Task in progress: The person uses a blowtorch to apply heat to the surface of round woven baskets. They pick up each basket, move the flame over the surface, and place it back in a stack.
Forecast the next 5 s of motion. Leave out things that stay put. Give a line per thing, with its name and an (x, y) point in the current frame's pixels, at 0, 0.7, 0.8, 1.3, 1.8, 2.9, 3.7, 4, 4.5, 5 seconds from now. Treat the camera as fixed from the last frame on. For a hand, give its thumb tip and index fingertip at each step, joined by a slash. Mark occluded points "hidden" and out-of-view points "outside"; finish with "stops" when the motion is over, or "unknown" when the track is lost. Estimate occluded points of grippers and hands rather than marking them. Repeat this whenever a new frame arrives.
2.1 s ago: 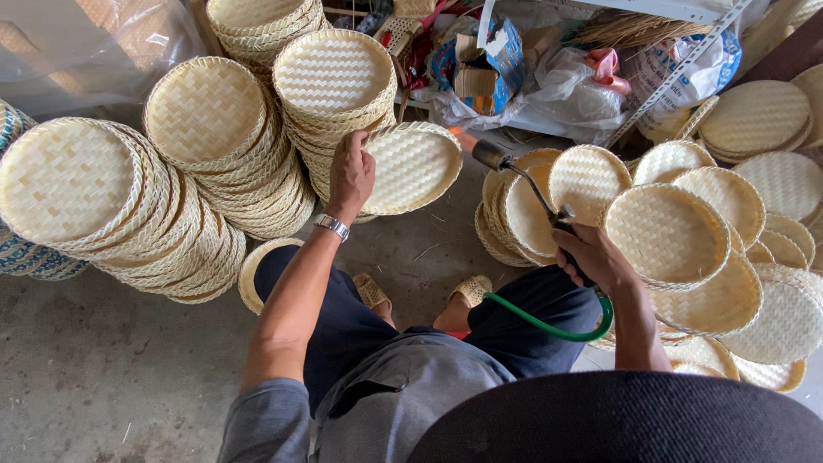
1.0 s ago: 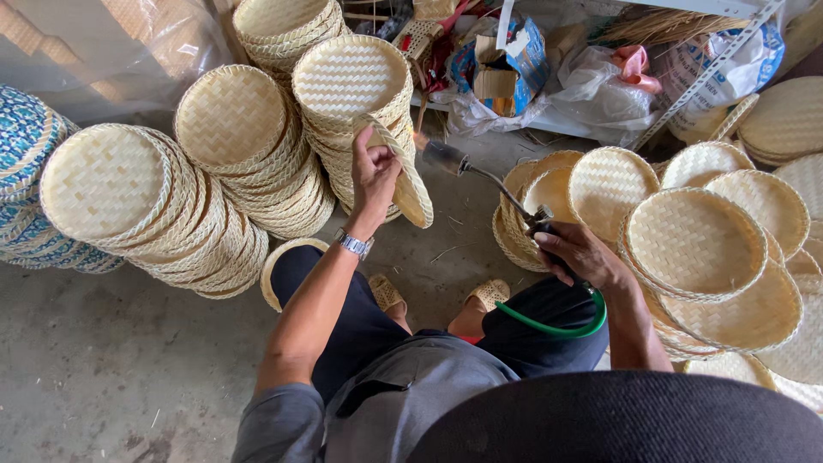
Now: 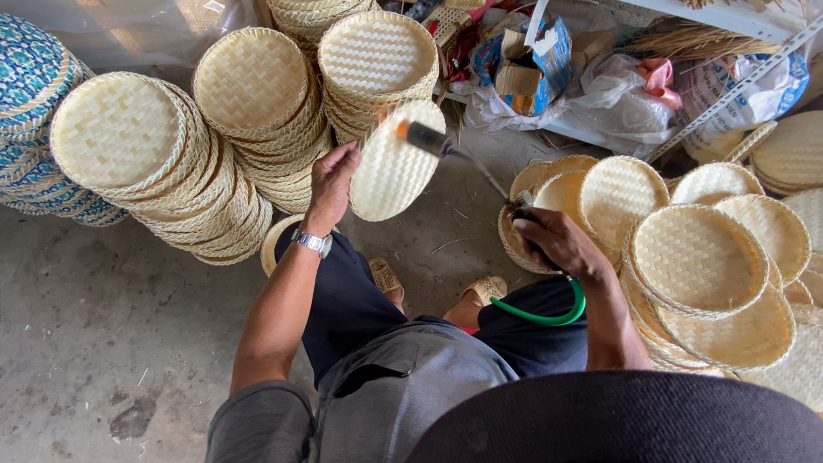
blowtorch with green hose: (498, 188) (490, 194) (488, 207) (538, 145) (525, 175) (529, 130) (575, 140) (569, 148) (578, 159) (598, 161)
round woven bamboo basket: (397, 159) (408, 107) (399, 90) (394, 100) (373, 74) (418, 104) (226, 75) (211, 67) (238, 71) (243, 73)
left hand: (355, 157)/(362, 147) (354, 137)/(356, 128) (343, 130)/(345, 120) (321, 127)/(325, 119) (303, 123)/(306, 108) (352, 125)/(354, 117) (223, 139)/(213, 122) (249, 122)/(251, 107) (260, 126)/(268, 109) (424, 188)/(426, 167)
right hand: (521, 223)/(528, 242) (512, 231)/(522, 250) (517, 240)/(527, 259) (558, 190)/(564, 211) (546, 217)/(547, 232) (544, 181)/(548, 201) (575, 190)/(571, 205) (568, 199)/(567, 216) (575, 209)/(575, 214) (589, 205)/(584, 221)

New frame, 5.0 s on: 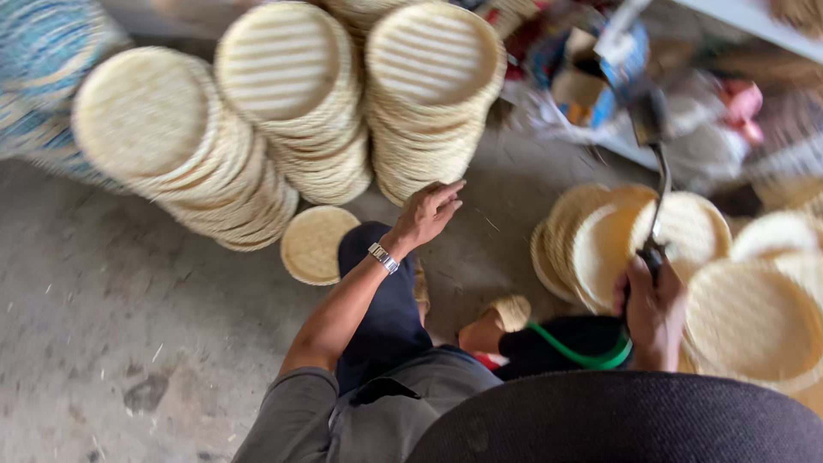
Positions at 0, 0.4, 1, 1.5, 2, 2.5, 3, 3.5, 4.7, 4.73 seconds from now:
blowtorch with green hose: (657, 212) (745, 254) (726, 264) (696, 244) (597, 259) (614, 234) (630, 220) (637, 218) (618, 201) (616, 202)
round woven bamboo basket: (608, 255) (608, 255) (620, 241) (555, 131) (525, 87) (521, 89) (515, 105) (513, 126) (522, 155) (522, 156)
left hand: (453, 204)/(459, 183) (560, 252)/(552, 232) (578, 240)/(568, 232) (494, 167)/(486, 157) (468, 141)/(456, 130) (458, 145)/(445, 130) (450, 152)/(441, 139) (450, 160)/(444, 144) (465, 164)/(463, 144) (466, 165)/(464, 145)
right hand: (637, 260)/(627, 276) (705, 291)/(692, 289) (689, 304)/(674, 308) (672, 291)/(659, 301) (607, 300)/(601, 310) (622, 279)/(617, 290) (636, 260)/(629, 278) (642, 255)/(636, 276) (634, 249)/(628, 270) (632, 248)/(627, 271)

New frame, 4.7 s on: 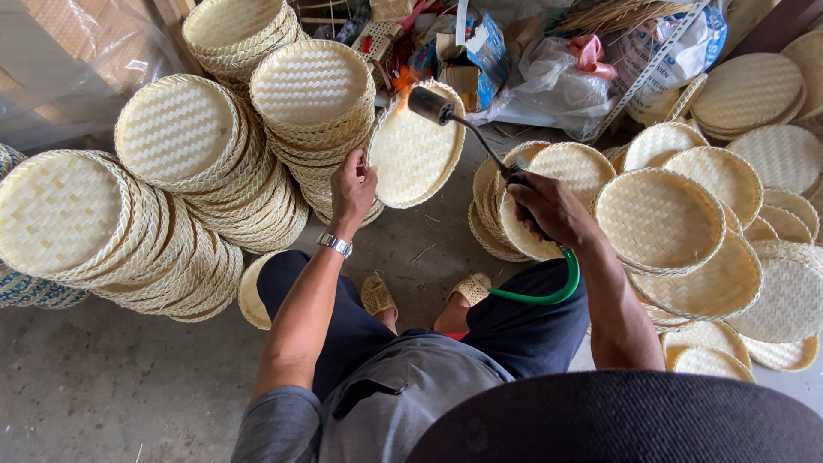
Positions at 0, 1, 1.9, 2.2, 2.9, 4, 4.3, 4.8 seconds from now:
blowtorch with green hose: (492, 153) (505, 165) (499, 141) (486, 147) (428, 196) (422, 185) (426, 185) (426, 142)
round woven bamboo basket: (414, 145) (400, 121) (434, 202) (428, 223) (378, 185) (287, 148) (290, 150) (310, 158)
left hand: (373, 169)/(366, 153) (363, 168)/(355, 160) (381, 206)/(357, 180) (376, 184)/(373, 190) (341, 218)/(336, 210) (279, 218)/(261, 203) (280, 219)/(264, 206) (294, 221)/(282, 208)
right hand: (519, 186)/(524, 206) (515, 206)/(515, 223) (492, 195)/(503, 200) (491, 199)/(500, 201) (455, 227)/(463, 231) (446, 216)/(452, 216) (454, 216)/(461, 220) (457, 176)/(466, 192)

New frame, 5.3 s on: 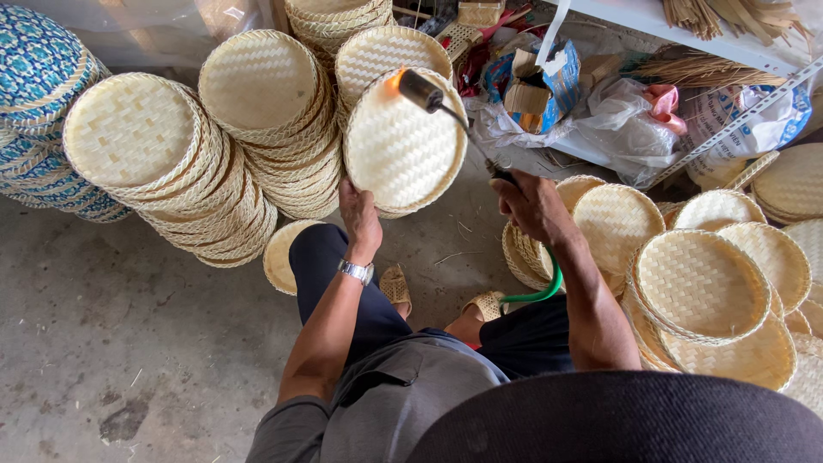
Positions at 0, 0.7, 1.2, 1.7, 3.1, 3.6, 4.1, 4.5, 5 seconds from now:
blowtorch with green hose: (477, 145) (509, 170) (535, 183) (460, 177) (466, 140) (446, 196) (458, 176) (456, 108) (422, 148)
round woven bamboo basket: (405, 140) (407, 158) (408, 199) (352, 138) (308, 114) (290, 83) (309, 83) (342, 98) (309, 73)
left hand: (368, 192)/(363, 176) (370, 187)/(365, 151) (376, 195)/(373, 165) (332, 147)/(330, 151) (221, 155)/(230, 142) (223, 140)/(228, 115) (228, 137)/(236, 120) (278, 139)/(286, 122) (260, 125)/(260, 106)
right hand: (502, 183)/(504, 198) (522, 207)/(521, 217) (549, 221)/(547, 242) (481, 222)/(490, 242) (494, 177)/(504, 205) (480, 222)/(491, 241) (488, 202)/(497, 223) (483, 150)/(496, 175) (457, 186)/(477, 200)

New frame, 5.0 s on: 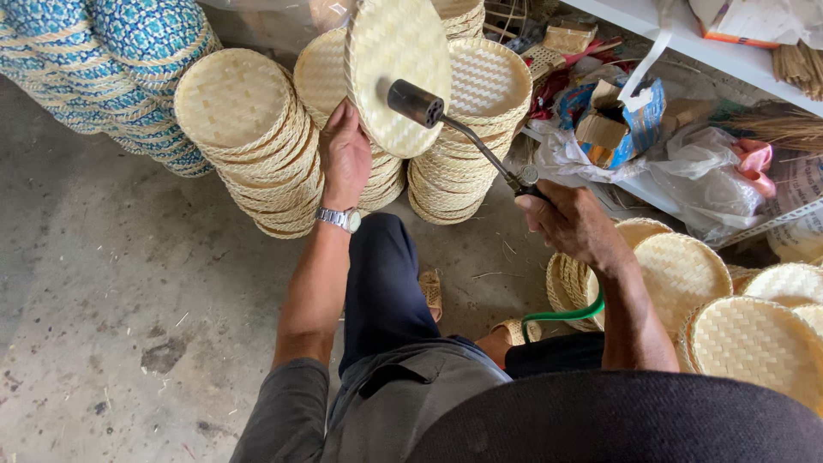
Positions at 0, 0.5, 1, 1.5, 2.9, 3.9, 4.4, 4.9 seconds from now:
blowtorch with green hose: (495, 161) (509, 144) (499, 153) (529, 168) (687, 232) (660, 226) (653, 224) (642, 232)
round woven bamboo basket: (397, 73) (370, 82) (337, 225) (347, 234) stops
round woven bamboo basket: hidden hidden hidden hidden (652, 294) (575, 163) (563, 134) (560, 108)
left hand: (350, 111)/(354, 95) (305, 112)/(312, 95) (350, 251)/(354, 243) (368, 301)/(365, 288) (603, 268)/(617, 285) (503, 164)/(504, 160) (485, 147)/(488, 143) (479, 137)/(481, 131)
right hand: (522, 203)/(537, 222) (528, 186)/(538, 211) (523, 203)/(528, 225) (545, 213)/(548, 234) (673, 276)/(655, 296) (658, 266)/(646, 290) (654, 268)/(643, 294) (640, 277)/(634, 300)

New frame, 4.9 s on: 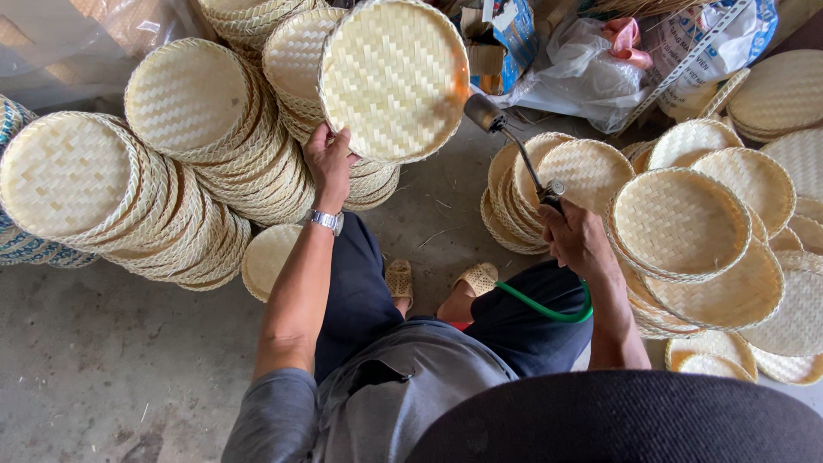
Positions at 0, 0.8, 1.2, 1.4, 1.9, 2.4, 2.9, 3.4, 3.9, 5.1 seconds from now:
blowtorch with green hose: (529, 165) (511, 164) (508, 172) (516, 154) (459, 135) (540, 115) (527, 116) (533, 123) (462, 177) (509, 154)
round woven bamboo basket: (393, 80) (372, 75) (366, 74) (369, 75) (415, 107) (439, 122) (463, 201) (452, 197) (420, 153) (413, 149)
left hand: (346, 128)/(347, 120) (336, 135)/(336, 129) (332, 137)/(332, 130) (335, 139)/(335, 134) (371, 153)/(372, 146) (414, 192)/(409, 186) (403, 168)/(386, 133) (393, 180)/(389, 182) (376, 171)/(370, 167) (363, 169)/(358, 170)
right hand: (542, 208)/(546, 230) (529, 203)/(533, 227) (530, 203)/(535, 225) (533, 190)/(537, 217) (494, 169)/(499, 189) (498, 168)/(509, 174) (520, 184)/(533, 177) (530, 169)/(534, 180) (489, 214)/(498, 209) (538, 197)/(546, 212)

